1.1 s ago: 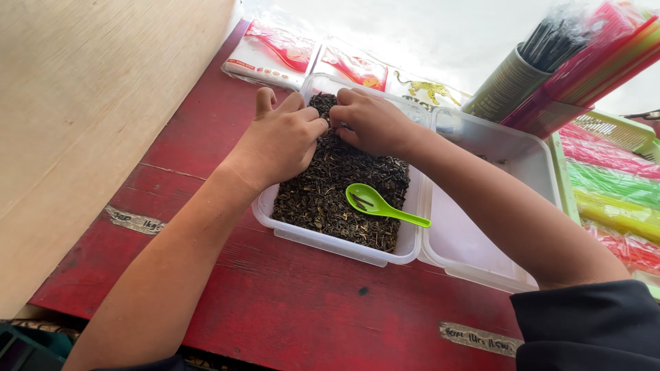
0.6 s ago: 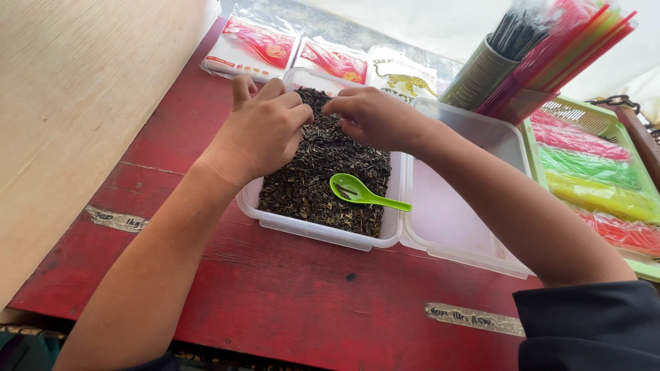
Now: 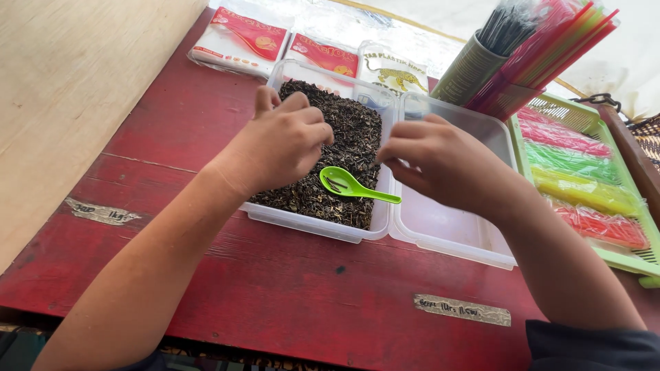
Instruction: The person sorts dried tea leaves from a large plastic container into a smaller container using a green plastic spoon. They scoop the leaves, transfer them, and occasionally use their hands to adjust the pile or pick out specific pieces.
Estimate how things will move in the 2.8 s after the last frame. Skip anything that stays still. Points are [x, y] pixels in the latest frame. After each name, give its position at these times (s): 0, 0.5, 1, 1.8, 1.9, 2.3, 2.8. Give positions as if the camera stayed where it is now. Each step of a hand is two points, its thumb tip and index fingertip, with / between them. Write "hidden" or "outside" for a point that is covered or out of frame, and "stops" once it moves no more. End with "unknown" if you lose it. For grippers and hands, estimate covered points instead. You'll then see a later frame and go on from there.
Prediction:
small dried tea stem: [377, 161] [400, 197] hidden hidden hidden hidden hidden
left hand: [318, 143]/[320, 147] [367, 196]/[357, 195] [341, 146]/[332, 145] [307, 112]/[304, 111] [307, 113]/[307, 112] [305, 111]/[303, 109] [313, 101]/[311, 99]
right hand: [383, 165]/[391, 166] [407, 198]/[415, 202] [395, 174]/[406, 173] [324, 119]/[323, 113] [323, 118]/[322, 111] [320, 117]/[322, 109] [328, 107]/[331, 101]

